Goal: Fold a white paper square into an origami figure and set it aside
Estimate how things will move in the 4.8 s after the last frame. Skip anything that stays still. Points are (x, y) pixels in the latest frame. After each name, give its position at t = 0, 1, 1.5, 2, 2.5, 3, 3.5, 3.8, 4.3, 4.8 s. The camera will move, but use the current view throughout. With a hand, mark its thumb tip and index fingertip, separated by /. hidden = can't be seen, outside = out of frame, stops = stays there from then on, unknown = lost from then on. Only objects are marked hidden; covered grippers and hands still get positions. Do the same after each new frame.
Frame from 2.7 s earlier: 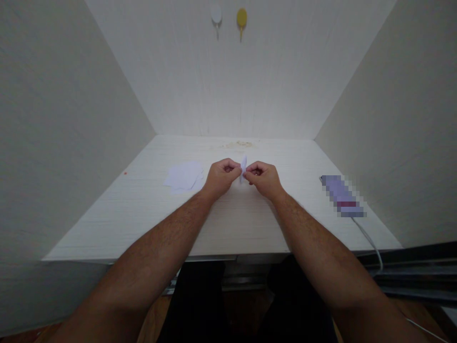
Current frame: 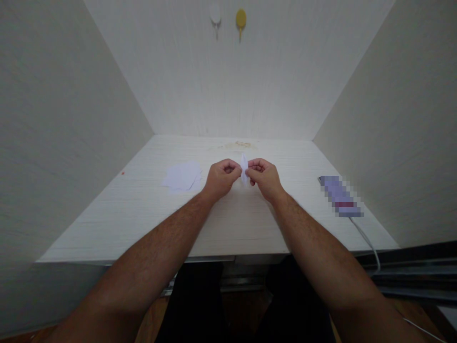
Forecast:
small folded white paper: (244, 170) (244, 172) (241, 173) (242, 173) (243, 174) (243, 174) (241, 174) (242, 176) (238, 170) (236, 166)
left hand: (242, 170)/(239, 171) (244, 173)/(241, 169) (242, 172)/(239, 173) (242, 171)/(237, 165) (243, 171)/(238, 171) (243, 171)/(238, 169) (240, 170)/(236, 165) (240, 171)/(239, 169) (239, 168)/(231, 159) (239, 170)/(231, 162)

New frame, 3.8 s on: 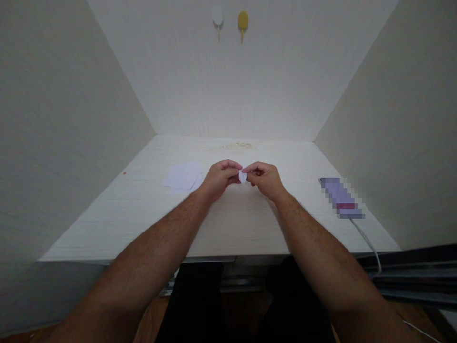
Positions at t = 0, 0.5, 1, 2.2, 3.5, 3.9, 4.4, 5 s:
small folded white paper: (242, 176) (239, 170) (236, 166) (238, 166) (244, 169) stops
left hand: (240, 171)/(239, 169) (239, 168)/(231, 160) (239, 170)/(232, 162) (242, 170)/(236, 167) (245, 173)/(241, 171) stops
right hand: (245, 175)/(244, 173) (249, 170)/(250, 167) (244, 175)/(251, 162) (244, 172)/(245, 167) (241, 177)/(246, 174) (244, 174)/(247, 173) (246, 171)/(248, 170) (245, 170)/(249, 169)

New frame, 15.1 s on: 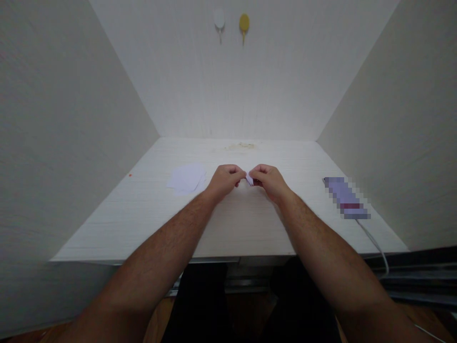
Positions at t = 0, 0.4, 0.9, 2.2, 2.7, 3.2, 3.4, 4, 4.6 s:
small folded white paper: (249, 179) (249, 177) (248, 174) (246, 170) stops
left hand: (246, 174)/(243, 180) (247, 174)/(243, 177) (246, 172)/(245, 169) (248, 174)/(242, 171) stops
right hand: (248, 174)/(253, 176) (249, 172)/(254, 174) (249, 172)/(253, 165) (245, 174)/(247, 172) stops

